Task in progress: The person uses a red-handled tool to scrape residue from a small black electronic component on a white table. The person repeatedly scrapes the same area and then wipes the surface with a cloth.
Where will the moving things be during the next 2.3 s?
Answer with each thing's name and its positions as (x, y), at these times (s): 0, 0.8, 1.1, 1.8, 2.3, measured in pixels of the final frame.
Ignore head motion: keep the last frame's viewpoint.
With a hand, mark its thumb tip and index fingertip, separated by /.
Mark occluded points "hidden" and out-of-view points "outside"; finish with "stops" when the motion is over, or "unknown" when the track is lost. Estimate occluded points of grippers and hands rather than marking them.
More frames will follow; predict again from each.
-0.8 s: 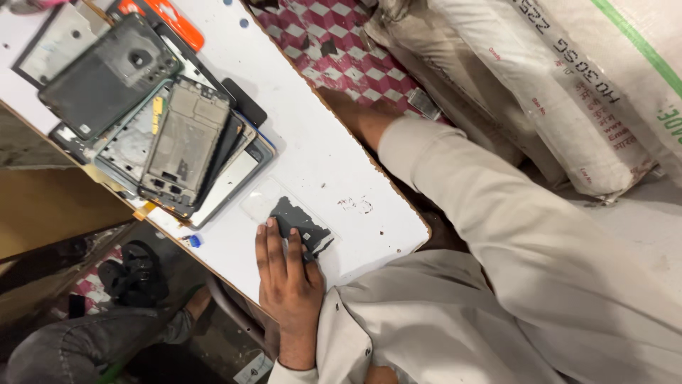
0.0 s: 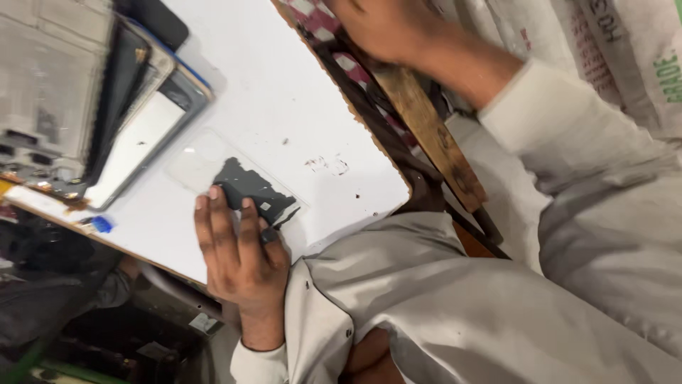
left hand: (251, 218)/(247, 200) (257, 225)/(254, 206) (255, 230)/(254, 209) (262, 217)/(249, 202) (248, 231)/(235, 220)

